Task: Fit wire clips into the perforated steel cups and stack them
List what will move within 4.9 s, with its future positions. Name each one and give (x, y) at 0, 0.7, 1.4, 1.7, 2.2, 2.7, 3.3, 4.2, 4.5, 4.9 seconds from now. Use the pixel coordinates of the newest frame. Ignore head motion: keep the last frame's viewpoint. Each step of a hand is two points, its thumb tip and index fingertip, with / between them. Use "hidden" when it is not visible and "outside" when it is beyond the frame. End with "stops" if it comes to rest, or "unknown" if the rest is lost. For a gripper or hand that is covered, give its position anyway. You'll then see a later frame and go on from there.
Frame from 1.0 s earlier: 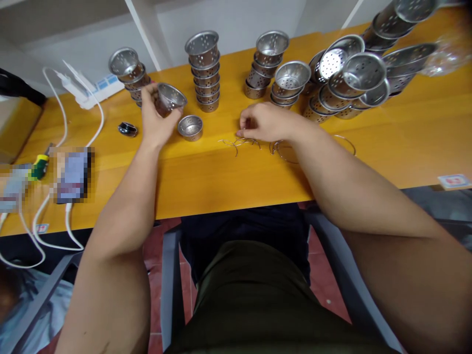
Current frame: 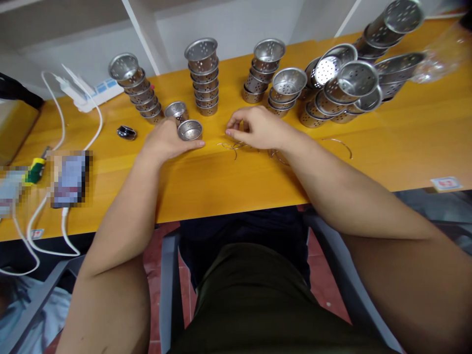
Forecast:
perforated steel cup: (190, 131) (210, 141) (208, 138) (180, 107) stops
perforated steel cup: (288, 84) (288, 84) (288, 84) (288, 84) (288, 84) (288, 84) (288, 84) (280, 83) (263, 54) (210, 119)
left hand: (202, 146)/(185, 128) (226, 167)/(219, 132) (229, 164)/(222, 129) (199, 119)/(179, 99) (194, 113)/(173, 91) (191, 111)/(171, 94) (191, 113)/(174, 100) (209, 118)/(188, 87) (220, 124)/(202, 87) (228, 135)/(212, 104)
right hand: (225, 134)/(227, 134) (223, 152)/(220, 154) (215, 138)/(224, 133) (222, 122)/(242, 119) (228, 143)/(231, 138) (226, 145)/(229, 141) (226, 146)/(228, 142) (276, 107)/(271, 107) (250, 89)/(256, 95) (215, 147)/(206, 144)

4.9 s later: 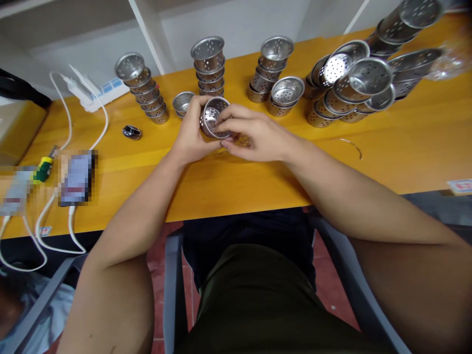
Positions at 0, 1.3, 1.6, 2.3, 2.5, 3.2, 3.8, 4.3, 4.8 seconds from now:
perforated steel cup: (215, 118) (220, 118) (181, 94) (183, 98) (184, 99) (185, 99) stops
perforated steel cup: (287, 92) (287, 92) (287, 92) (287, 92) (287, 92) (287, 92) (286, 88) (224, 97) (221, 118)
left hand: (233, 135)/(217, 103) (230, 137)/(220, 104) (199, 106)/(174, 77) (194, 107)/(179, 83) (197, 106)/(177, 75) (194, 106)/(176, 88) (202, 111)/(180, 67) (230, 136)/(210, 81) (229, 144)/(222, 109)
right hand: (220, 147)/(210, 143) (221, 104)/(225, 125) (233, 133)/(237, 135) (239, 133)/(233, 133) (236, 133)/(234, 134) (236, 118)/(237, 119) (260, 102)/(274, 106) (221, 140)/(206, 134) (222, 142)/(212, 136)

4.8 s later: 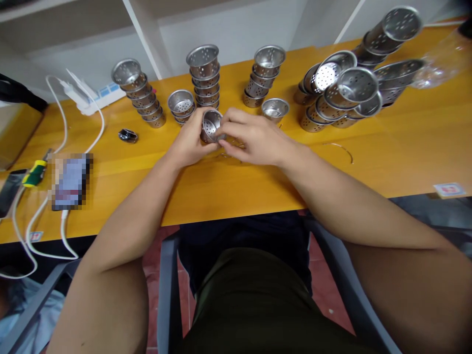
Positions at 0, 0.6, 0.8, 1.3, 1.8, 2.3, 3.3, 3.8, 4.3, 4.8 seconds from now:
perforated steel cup: (212, 126) (219, 134) (219, 130) (170, 89) (174, 94) (178, 99) (173, 96) stops
perforated steel cup: (274, 110) (274, 110) (274, 110) (274, 110) (274, 110) (274, 110) (274, 110) (262, 116) (220, 129) (222, 128)
left hand: (225, 149)/(218, 115) (230, 157)/(220, 122) (229, 152)/(217, 116) (181, 107)/(164, 78) unknown
right hand: (217, 147)/(208, 141) (213, 122)/(213, 120) (221, 106)/(220, 107) (231, 144)/(231, 142) (230, 143)/(229, 142) (228, 143)/(228, 142) (251, 105)/(249, 104) (258, 123)/(264, 127) (205, 145)/(216, 138) (208, 116)/(227, 123)

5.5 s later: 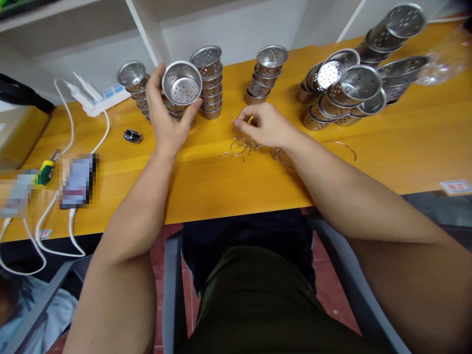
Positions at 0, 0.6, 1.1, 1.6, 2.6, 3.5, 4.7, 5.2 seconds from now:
perforated steel cup: (181, 87) (175, 91) (175, 89) (169, 85) stops
perforated steel cup: (271, 58) (271, 58) (271, 58) (276, 64) (219, 98) (221, 124) (226, 128) (217, 121)
perforated steel cup: (267, 73) (267, 73) (267, 73) (267, 79) (208, 119) (205, 134) (212, 138) (204, 136)
left hand: (193, 110)/(155, 68) (188, 100)/(159, 76) (193, 109)/(163, 70) (187, 105)/(151, 72) (226, 141)/(201, 80) (225, 153)/(221, 113) (235, 147)/(227, 118) (223, 142)/(214, 114)
right hand: (225, 126)/(240, 129) (231, 136)/(233, 137) (234, 115)/(239, 113) (262, 95)/(259, 68) (218, 127)/(217, 127) (226, 138)/(224, 135) (223, 119)/(231, 120) (232, 122)/(241, 118)

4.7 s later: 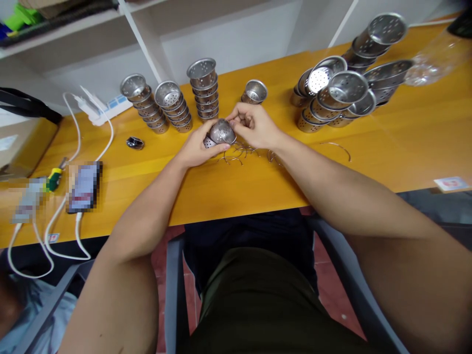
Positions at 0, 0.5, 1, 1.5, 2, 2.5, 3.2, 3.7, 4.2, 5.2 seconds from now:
perforated steel cup: (223, 133) (214, 126) (220, 124) (234, 111) (228, 120) (227, 122) (225, 124) (224, 125) (226, 125) (212, 128)
perforated steel cup: (210, 143) (201, 141) (204, 142) (169, 107) (161, 86) (167, 91) (167, 90) (166, 90) (161, 82) (161, 82)
left hand: (232, 150)/(224, 123) (220, 146)/(212, 120) (218, 143)/(214, 120) (183, 115)/(162, 86) (169, 107)/(168, 87) (182, 105)/(160, 80) (179, 103)/(167, 88) (181, 104)/(158, 79) (193, 119)/(173, 98) (219, 148)/(210, 113)
right hand: (219, 125)/(228, 124) (229, 127)/(237, 122) (217, 144)/(212, 113) (223, 127)/(228, 100) (217, 135)/(222, 112) (216, 137)/(221, 113) (216, 138)/(218, 115) (215, 140)/(218, 117) (216, 141)/(219, 117) (223, 131)/(225, 102)

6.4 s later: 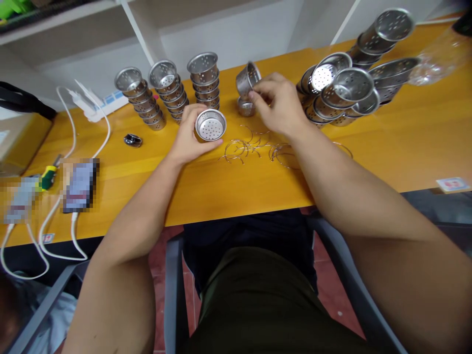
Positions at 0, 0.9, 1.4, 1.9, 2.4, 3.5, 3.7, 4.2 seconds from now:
perforated steel cup: (210, 126) (198, 126) (191, 122) (184, 119) (186, 115) (186, 115) (186, 115) hidden
perforated steel cup: (248, 79) (233, 108) (231, 112) (229, 113) (223, 122) (212, 129) (212, 129) (184, 111)
left hand: (222, 148)/(210, 113) (201, 141)/(194, 119) (204, 128)/(189, 115) (189, 135)/(175, 121) (223, 149)/(208, 114) (232, 149)/(217, 117) (230, 149)/(216, 116) (200, 118)/(181, 100)
right hand: (244, 93)/(244, 104) (223, 126)/(234, 123) (223, 129)/(234, 127) (222, 130)/(234, 128) (217, 141)/(228, 140) (213, 146)/(220, 146) (212, 144)/(221, 147) (228, 145)/(236, 140)

